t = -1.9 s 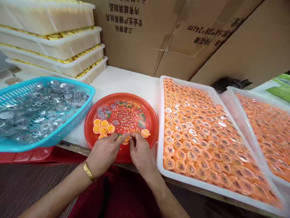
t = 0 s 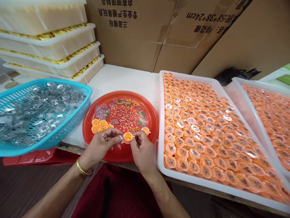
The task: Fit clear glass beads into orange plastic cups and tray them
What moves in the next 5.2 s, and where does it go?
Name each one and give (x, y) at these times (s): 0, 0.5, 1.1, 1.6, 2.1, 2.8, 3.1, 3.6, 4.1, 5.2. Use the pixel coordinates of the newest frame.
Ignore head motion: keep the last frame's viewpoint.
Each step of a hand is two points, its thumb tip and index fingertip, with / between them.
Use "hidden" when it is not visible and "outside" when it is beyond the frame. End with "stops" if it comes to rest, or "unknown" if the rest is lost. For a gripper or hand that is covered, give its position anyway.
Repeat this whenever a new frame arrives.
orange plastic cup: (128, 137) (127, 137) (127, 137) (126, 137) (126, 138) (127, 138) (127, 139) (126, 139) (125, 140) (157, 105)
clear round plastic cap: (121, 139) (120, 137) (120, 137) (119, 136) (120, 136) (123, 139) (126, 138) (126, 139) (125, 139) (157, 105)
left hand: (122, 137)/(121, 134) (121, 137)/(120, 135) (121, 138)/(123, 135) (120, 138)/(120, 131) (119, 140)/(121, 132) (124, 142)/(126, 139) (127, 138)/(130, 136) (126, 135)/(126, 138) (126, 135)/(125, 137) (128, 129)/(129, 116)
right hand: (133, 137)/(132, 136) (132, 137)/(131, 135) (132, 137)/(130, 136) (132, 137)/(130, 136) (132, 137)/(130, 135) (131, 137)/(129, 136) (131, 138)/(128, 135) (129, 138)/(127, 135) (129, 139)/(127, 137) (160, 101)/(160, 100)

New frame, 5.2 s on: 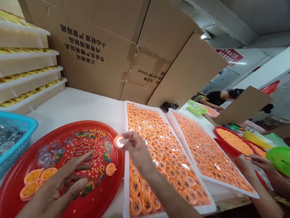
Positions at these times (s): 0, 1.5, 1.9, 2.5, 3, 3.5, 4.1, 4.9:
orange plastic cup: (120, 142) (139, 106) (139, 107) hidden hidden hidden hidden hidden
orange plastic cup: (58, 177) (58, 177) (58, 177) (58, 177) (58, 177) (58, 178) (58, 180) (82, 183)
clear round plastic cap: hidden hidden hidden hidden hidden hidden (59, 152) (73, 176)
right hand: (122, 139)/(122, 136) (139, 106)/(138, 107) (138, 107)/(138, 108) (112, 125)/(110, 123) (70, 188)/(69, 175) (71, 187)/(74, 179) (61, 181)/(63, 172) (84, 185)/(81, 172)

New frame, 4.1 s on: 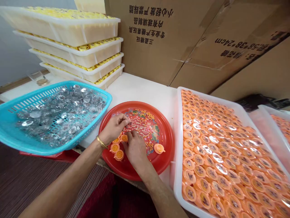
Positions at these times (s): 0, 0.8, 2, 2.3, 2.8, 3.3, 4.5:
orange plastic cup: (124, 139) (142, 148) (144, 147) (144, 147) (145, 148) (144, 150) (143, 153)
clear round plastic cap: (127, 121) (138, 141) (139, 145) (139, 148) (134, 146) (137, 146) (143, 151)
left hand: (128, 120)/(129, 124) (142, 140)/(140, 138) (135, 142)/(136, 141) (138, 145)/(138, 147) (134, 142)/(135, 143) (137, 142)/(137, 143) (146, 151)/(145, 147)
right hand: (125, 140)/(125, 135) (143, 151)/(141, 140) (142, 151)/(143, 141) (143, 151)/(143, 140) (144, 153)/(144, 140) (141, 153)/(145, 139) (142, 156)/(142, 140)

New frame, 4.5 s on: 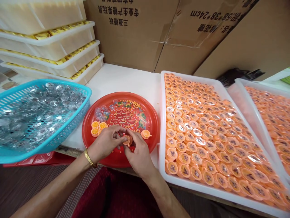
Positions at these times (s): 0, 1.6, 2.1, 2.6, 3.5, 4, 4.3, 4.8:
orange plastic cup: (127, 140) (203, 81) (190, 76) hidden hidden hidden hidden hidden
clear round plastic cap: (127, 139) (203, 80) hidden hidden hidden hidden hidden hidden
orange plastic cup: (107, 148) (107, 148) (107, 148) (107, 148) (108, 146) (122, 142) (123, 140) (127, 138)
right hand: (126, 144)/(125, 128) (203, 76)/(199, 78) (192, 71)/(195, 72) (184, 69)/(185, 77) (106, 148)/(109, 143) (119, 145)/(120, 133) (123, 142)/(121, 133) (129, 141)/(126, 136)

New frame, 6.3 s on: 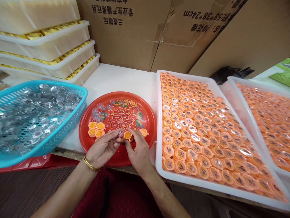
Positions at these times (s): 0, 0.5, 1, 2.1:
clear round plastic cap: (121, 133) (127, 138) (127, 135) (127, 135)
left hand: (118, 133)/(122, 130) (129, 135)/(127, 133) stops

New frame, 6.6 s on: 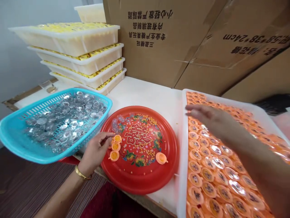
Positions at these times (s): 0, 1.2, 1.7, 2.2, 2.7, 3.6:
orange plastic cup: (114, 156) (138, 160) (143, 159) (145, 162) (153, 162) (150, 163)
clear round plastic cap: hidden hidden (138, 145) (136, 154) (139, 157) (135, 158)
left hand: (113, 138)/(116, 136) (125, 128)/(124, 128) (138, 141)/(136, 145) (138, 147)/(137, 151) (136, 155)/(140, 146) (133, 153)/(137, 148)
right hand: (181, 122)/(177, 117) (138, 162)/(142, 151) (141, 161)/(144, 154) (144, 163)/(144, 153) (150, 163)/(153, 154) (147, 164)/(150, 155)

